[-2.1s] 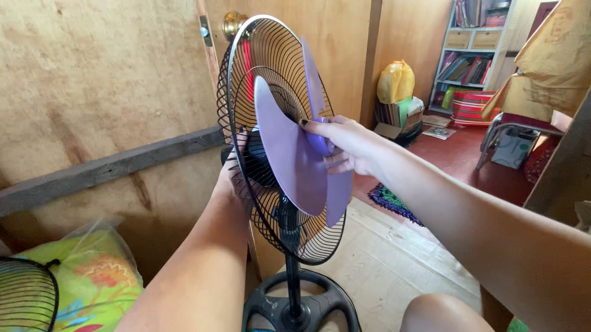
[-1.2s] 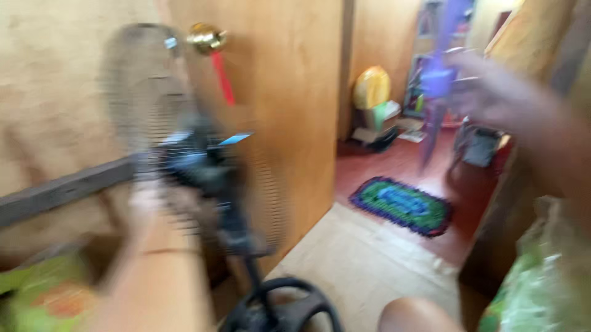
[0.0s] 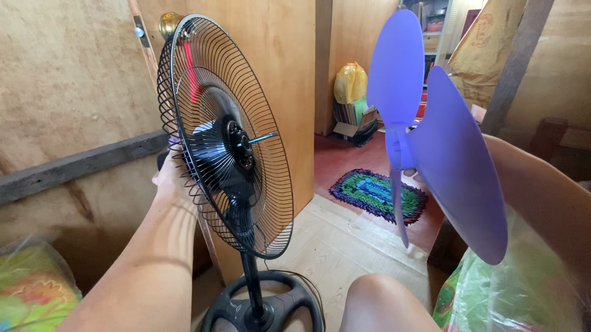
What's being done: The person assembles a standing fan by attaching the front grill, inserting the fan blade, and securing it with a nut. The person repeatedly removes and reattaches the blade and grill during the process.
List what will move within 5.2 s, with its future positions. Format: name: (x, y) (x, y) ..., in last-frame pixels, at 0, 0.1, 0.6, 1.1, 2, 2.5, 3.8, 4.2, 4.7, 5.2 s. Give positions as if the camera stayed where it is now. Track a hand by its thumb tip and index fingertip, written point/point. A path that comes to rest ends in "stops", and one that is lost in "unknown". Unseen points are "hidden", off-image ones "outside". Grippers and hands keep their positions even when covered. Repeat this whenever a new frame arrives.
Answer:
purple fan blade: (399, 146) (397, 147) (363, 137) (267, 87) outside outside outside outside outside outside
left hand: (182, 141)/(199, 136) (176, 140)/(193, 137) (182, 131)/(201, 145) (47, 115)/(74, 133) unknown
right hand: (394, 123)/(403, 104) (394, 122)/(402, 104) (366, 133)/(367, 112) (227, 77)/(233, 73) outside outside (88, 180)/(42, 258) (75, 237)/(62, 237) (36, 236)/(36, 232) outside

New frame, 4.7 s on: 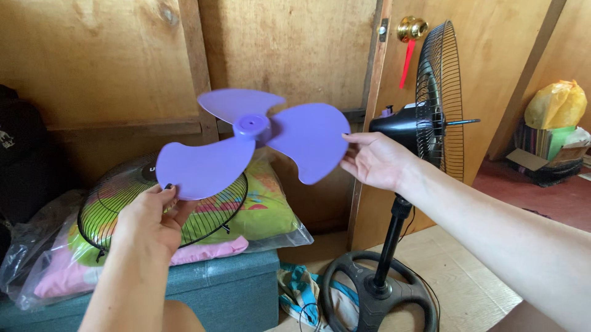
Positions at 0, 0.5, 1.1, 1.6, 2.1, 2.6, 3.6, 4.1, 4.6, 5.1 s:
purple fan blade: (251, 127) (152, 121) (135, 152) (138, 153) (248, 136) stops
left hand: (170, 188)/(170, 181) (116, 198)/(104, 188) (104, 194)/(93, 194) (97, 185)/(96, 194) (181, 153)/(159, 142) (418, 89)/(386, 87) (359, 114)/(383, 116) (341, 116)/(388, 110) (338, 124)/(386, 113) (352, 120)/(392, 104)
right hand: (344, 135)/(339, 134) (259, 155)/(251, 152) (237, 181)/(231, 182) (243, 191)/(237, 193) (318, 141)/(303, 139) (493, 111)/(485, 107) outside/(563, 127) outside/(539, 137) outside/(533, 125) (566, 140)/(503, 137)

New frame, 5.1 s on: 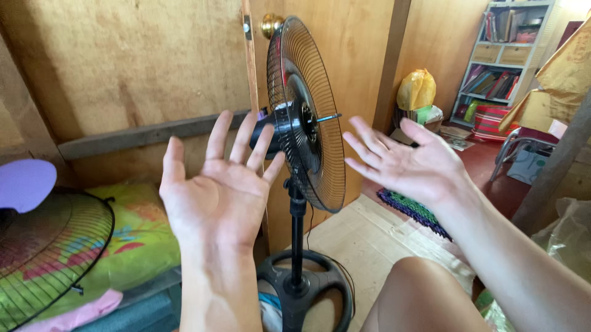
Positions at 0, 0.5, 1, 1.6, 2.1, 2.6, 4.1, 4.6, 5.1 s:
purple fan blade: (20, 185) (20, 185) (20, 185) outside outside outside (18, 129) outside (397, 96)
left hand: (172, 139)/(233, 110) (203, 113)/(260, 100) (155, 132)/(215, 110) outside outside outside outside/(5, 261) (92, 228)/(105, 195) (232, 155)/(236, 157)
right hand: (403, 122)/(358, 126) (387, 110)/(353, 111) (361, 101)/(341, 99) (176, 159)/(146, 165) (135, 188)/(105, 202) (72, 117)/(66, 113) (148, 103)/(131, 78) (270, 65)/(257, 36) (370, 87)/(364, 67)

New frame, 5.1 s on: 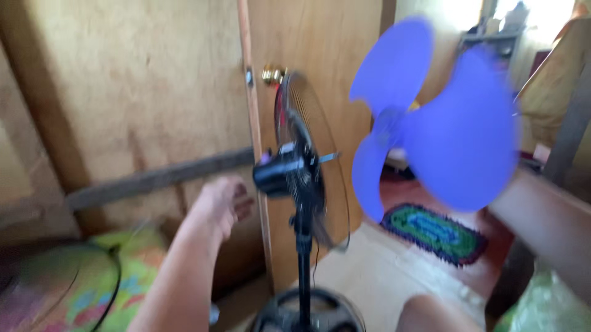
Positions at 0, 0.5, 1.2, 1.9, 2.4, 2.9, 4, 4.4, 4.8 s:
purple fan blade: (392, 127) (346, 143) (346, 145) (342, 142) (335, 144) stops
black standing fan: (291, 173) (289, 160) stops
left hand: (240, 181)/(243, 183) (266, 154)/(250, 168) (273, 148)/(275, 151) (273, 149)/(276, 150) (273, 149)/(269, 150) (274, 148)/(274, 152) (77, 205)/(76, 212) (2, 265)/outside outside
right hand: (367, 118)/(360, 100) (350, 144)/(347, 126) (353, 149)/(347, 134) (347, 146)/(340, 130) (338, 146)/(335, 133) (333, 148)/(332, 132) (131, 175)/(132, 157) (89, 244)/(87, 230) (119, 253)/(117, 244)

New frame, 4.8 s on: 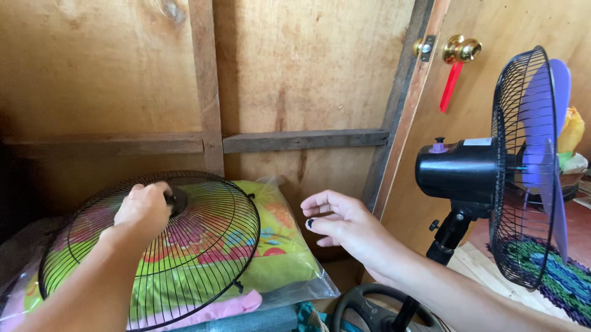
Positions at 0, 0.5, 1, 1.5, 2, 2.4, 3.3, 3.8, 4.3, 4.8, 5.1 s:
black standing fan: (469, 172) (469, 172) (469, 172) (469, 172) (469, 172) (469, 172) (500, 170) (501, 173) (502, 174) (501, 176) (496, 174)
black blade nut: (169, 197) (450, 126) outside outside outside outside outside outside outside (586, 178) (582, 177)
left hand: (170, 203)/(171, 190) (429, 139)/(398, 105) outside outside outside outside (546, 148)/(529, 87) (556, 172)/(529, 89) (567, 173)/(541, 88) (566, 177)/(531, 94) (562, 175)/(519, 102)
right hand: (311, 224)/(304, 213) (457, 135)/(424, 143) outside outside outside outside outside/(583, 166) (582, 179)/(571, 166) (578, 181)/(565, 165) outside/(569, 169) (583, 169)/(562, 176)

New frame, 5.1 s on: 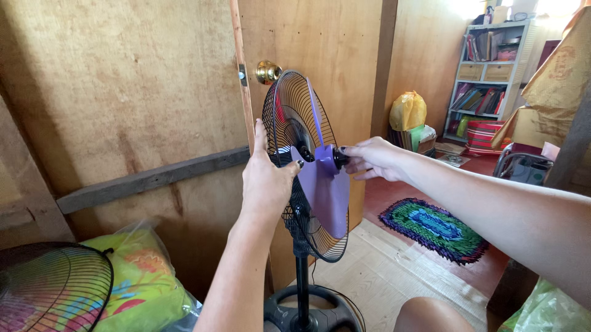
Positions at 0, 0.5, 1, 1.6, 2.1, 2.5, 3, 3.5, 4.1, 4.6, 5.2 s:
black wire front grill: (46, 286) (46, 286) (46, 286) (46, 286) (46, 286) (46, 286) (46, 286) (46, 286) outside outside outside
left hand: (298, 167)/(253, 119) (298, 177)/(252, 125) (296, 177)/(251, 128) (296, 179)/(252, 128) (286, 180)/(251, 126) (281, 181)/(251, 125) (244, 164)/(192, 141) outside outside outside outside
right hand: (343, 151)/(342, 158) (342, 158)/(339, 151) (343, 149)/(346, 159) (341, 150)/(341, 162) (342, 152)/(341, 160) (344, 159)/(342, 161) (328, 90)/(332, 75) (124, 223)/(121, 211) (128, 273)/(131, 269) (124, 280)/(115, 270) (133, 188)/(120, 177)

